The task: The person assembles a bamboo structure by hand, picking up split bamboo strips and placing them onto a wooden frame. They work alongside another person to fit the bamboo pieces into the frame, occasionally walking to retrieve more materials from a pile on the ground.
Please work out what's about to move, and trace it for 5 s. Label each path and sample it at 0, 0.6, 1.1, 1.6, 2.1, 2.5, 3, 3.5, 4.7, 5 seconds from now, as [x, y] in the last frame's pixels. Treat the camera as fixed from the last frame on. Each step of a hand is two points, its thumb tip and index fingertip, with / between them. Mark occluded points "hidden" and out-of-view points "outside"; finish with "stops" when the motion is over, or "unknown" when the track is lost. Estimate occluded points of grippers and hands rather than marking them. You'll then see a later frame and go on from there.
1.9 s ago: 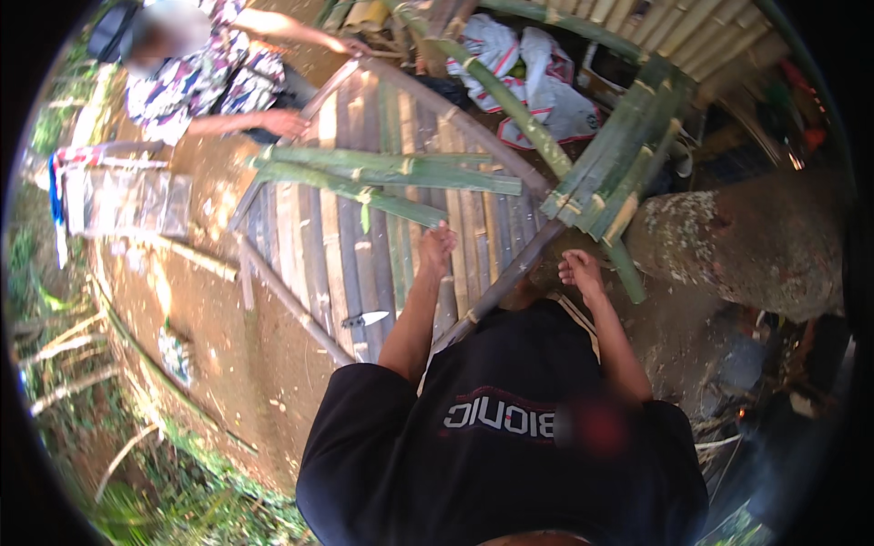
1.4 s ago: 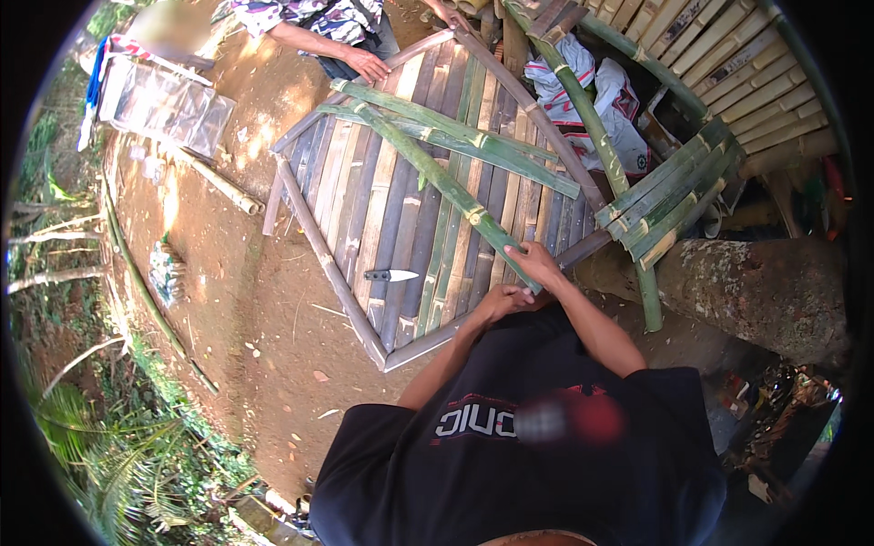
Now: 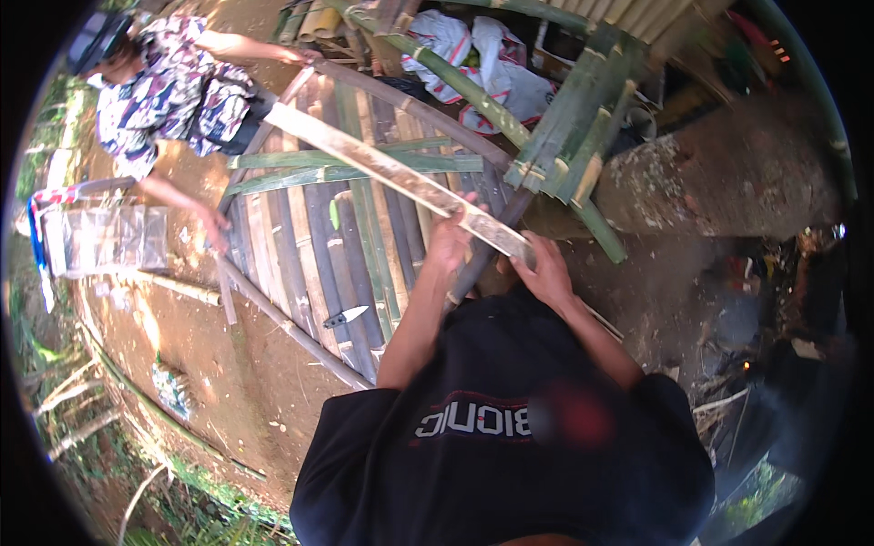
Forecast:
split bamboo strip, green with mottled pale inside: [399, 177] [368, 235] [330, 224] stops
flat green bamboo strip: [352, 172] [352, 172] [352, 172] [336, 181] [345, 177] [337, 167] stops
left hand: [464, 207]/[463, 195] [392, 232]/[394, 230] [368, 258]/[367, 257] [430, 272]/[428, 271] [441, 227]/[437, 218] [413, 310]/[414, 304] [414, 431]/[416, 425] [397, 489]/[404, 484] [257, 433]/[269, 428] [240, 427]/[251, 424]
right hand: [518, 259]/[528, 233] [506, 264]/[513, 248] [468, 212]/[471, 202] [439, 176]/[432, 150] [459, 177]/[456, 156] [475, 277]/[462, 257] [380, 358]/[366, 350] [372, 406]/[372, 382] [330, 421]/[340, 417] [321, 441]/[327, 440]

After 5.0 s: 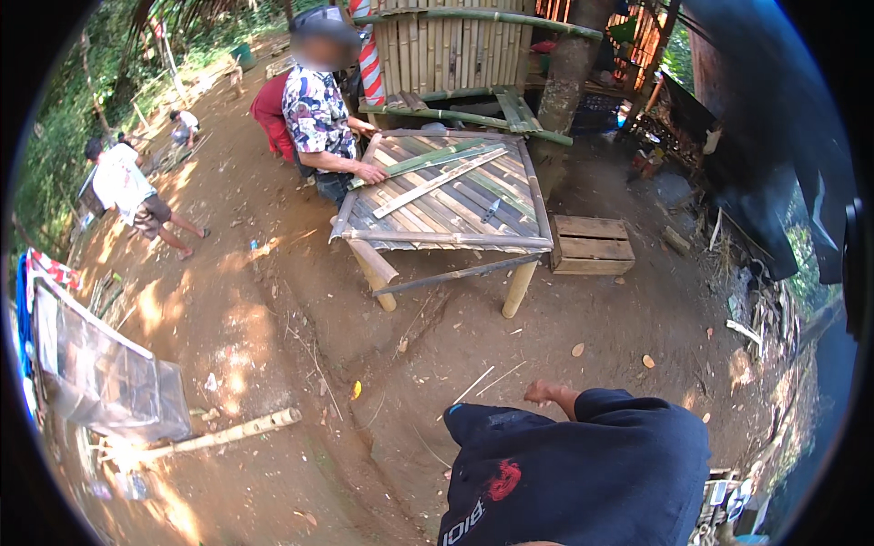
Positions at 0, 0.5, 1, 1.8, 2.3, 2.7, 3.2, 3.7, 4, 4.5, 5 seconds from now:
left hand: [418, 466]/[426, 464] [354, 486]/[367, 485] [342, 525]/[355, 516] outside outside unknown
right hand: [527, 397]/[529, 398] [442, 356]/[443, 357] [304, 427]/[306, 428] [198, 460]/[203, 460] [117, 481]/[121, 480] [129, 495]/[131, 496] [99, 499]/[102, 499] [101, 503]/[103, 503] unknown

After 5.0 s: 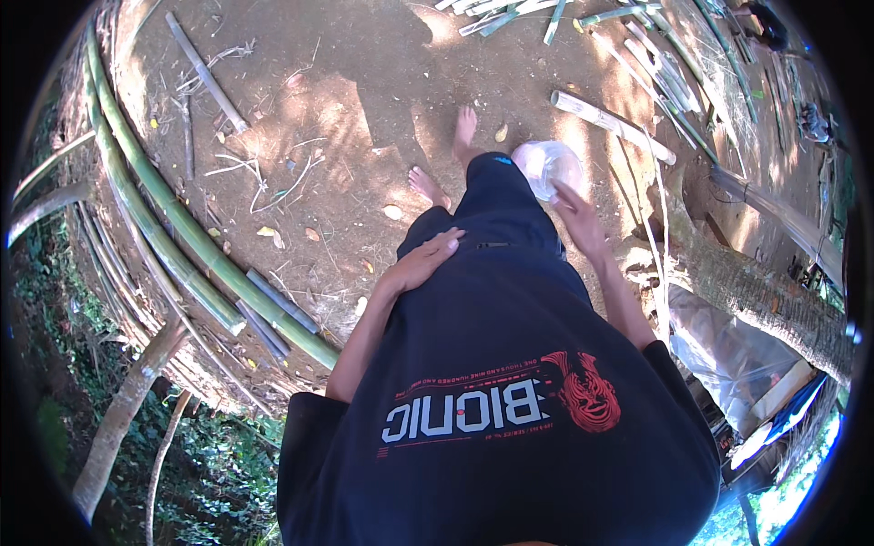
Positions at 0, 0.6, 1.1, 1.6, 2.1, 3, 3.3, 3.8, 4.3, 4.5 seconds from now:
thin bamboo sliver: hidden hidden hidden hidden hidden [553, 15] [553, 15] [553, 15] [556, 36] [611, 61]
left hand: [456, 242]/[461, 231] [300, 161]/[303, 175] [345, 48]/[340, 54] [358, 44]/[354, 41] [362, 36]/[357, 35] [370, 34]/[361, 35] outside outside outside outside
right hand: [554, 198]/[553, 185] [530, 80]/[531, 88] [487, 48]/[489, 55] [461, 51]/[463, 53] [463, 55]/[463, 57] [453, 52]/[467, 50] [497, 36]/[495, 44] [557, 30]/[559, 36] [558, 27]/[555, 31] [603, 65]/[616, 71]

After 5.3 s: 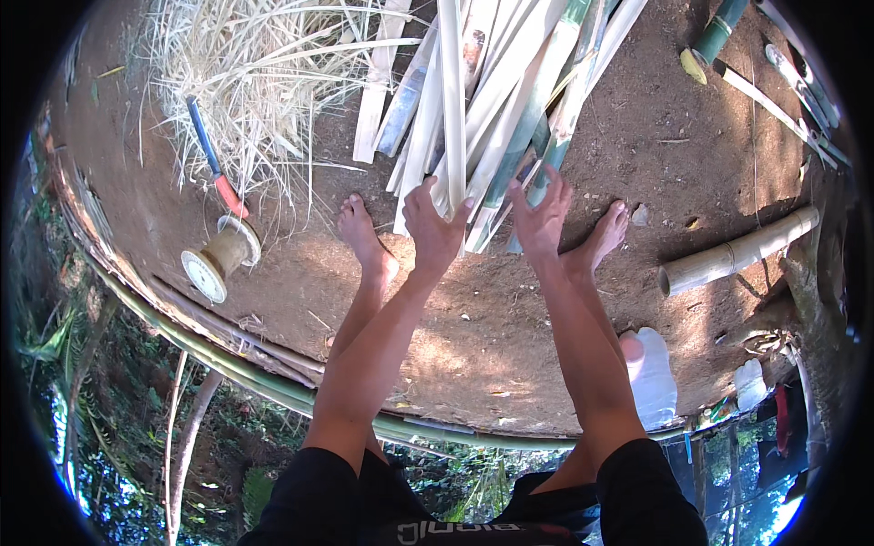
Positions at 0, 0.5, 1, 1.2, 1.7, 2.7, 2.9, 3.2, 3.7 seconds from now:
bundle of split bamboo strips: [512, 89] [502, 96] [525, 83] [528, 88] [597, 149] outside outside outside [464, 522]
long green bamboo strip with a node: hidden hidden hidden hidden [522, 126] [483, 456] [445, 517] [446, 498] [455, 446]
left hand: [471, 205]/[432, 179] [491, 145]/[436, 127] [515, 182]/[483, 155] [498, 167]/[460, 150] [540, 256]/[508, 225] [469, 508]/[447, 456] [444, 541]/[426, 511] [446, 521]/[444, 493] [454, 460]/[481, 439]
right hand: [511, 183]/[554, 167] [505, 150]/[532, 164] [505, 166]/[524, 164] [502, 168]/[523, 169] [549, 230]/[607, 223] [474, 518]/[530, 460] outside/[457, 533] [449, 540]/[465, 510] [459, 487]/[461, 457]

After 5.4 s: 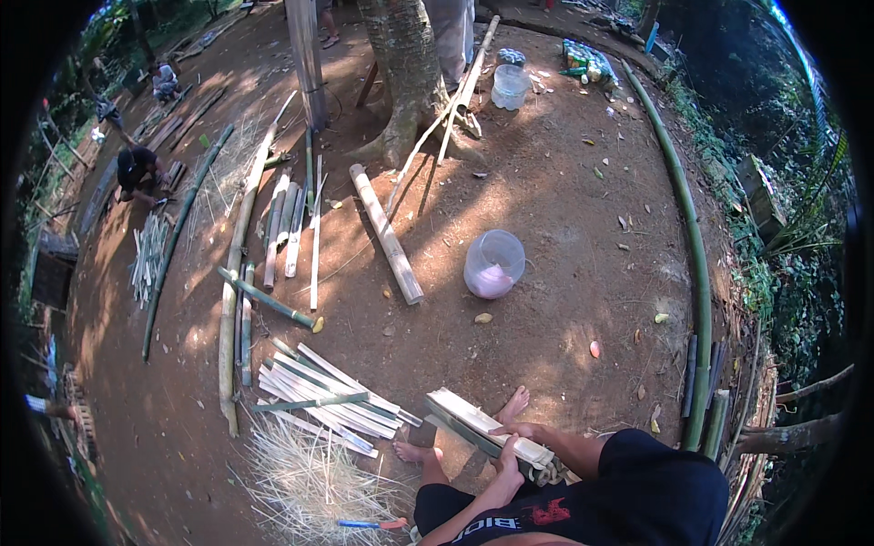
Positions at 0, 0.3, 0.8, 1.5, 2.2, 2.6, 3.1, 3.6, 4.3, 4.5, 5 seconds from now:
bundle of split bamboo strips: [486, 430] [580, 389] [665, 267] [644, 114] [598, 27] [576, 13] outside outside outside outside outside
long green bamboo strip with a node: [475, 437] [575, 388] [660, 264] [641, 105] [594, 21] [574, 8] outside outside outside outside outside
left hand: [514, 434]/[522, 436] [609, 389]/[605, 396] [689, 277]/[681, 290] [664, 110]/[652, 125] [611, 19]/[599, 31] [585, 1]/[578, 12] outside outside outside outside outside
right hand: [491, 432]/[491, 442] [590, 380]/[579, 397] [680, 267]/[668, 278] [654, 98]/[648, 108] [603, 14]/[601, 22] [580, 6]/[578, 11] outside outside outside outside outside

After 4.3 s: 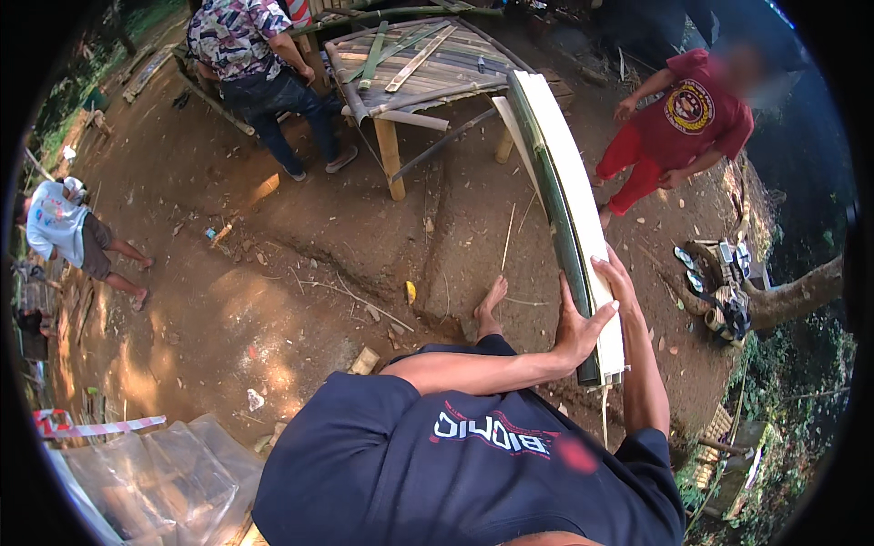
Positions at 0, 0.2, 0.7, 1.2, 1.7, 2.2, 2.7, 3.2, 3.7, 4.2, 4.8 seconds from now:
bundle of split bamboo strips: [571, 218] [556, 135] [477, 58] [415, 73] [412, 76] [408, 78] [410, 73] [410, 73] [410, 73] [410, 73] hidden
long green bamboo strip with a node: [560, 225] [552, 131] [473, 44] [411, 54] [409, 58] [408, 57] [408, 53] [394, 62] [397, 36] outside outside
left hand: [612, 307]/[563, 274] [602, 183]/[557, 161] [516, 61]/[489, 60] [445, 78]/[418, 81] [440, 88]/[414, 84] [439, 79]/[410, 71] [437, 77]/[417, 65] [439, 84]/[418, 74] [425, 50]/[409, 46] outside outside
right hand: [595, 260]/[589, 241] [581, 151]/[576, 139] [495, 54]/[494, 52] [431, 69]/[433, 70] [481, 92]/[479, 92] [598, 119]/[596, 126] outside outside outside/[502, 0] outside outside

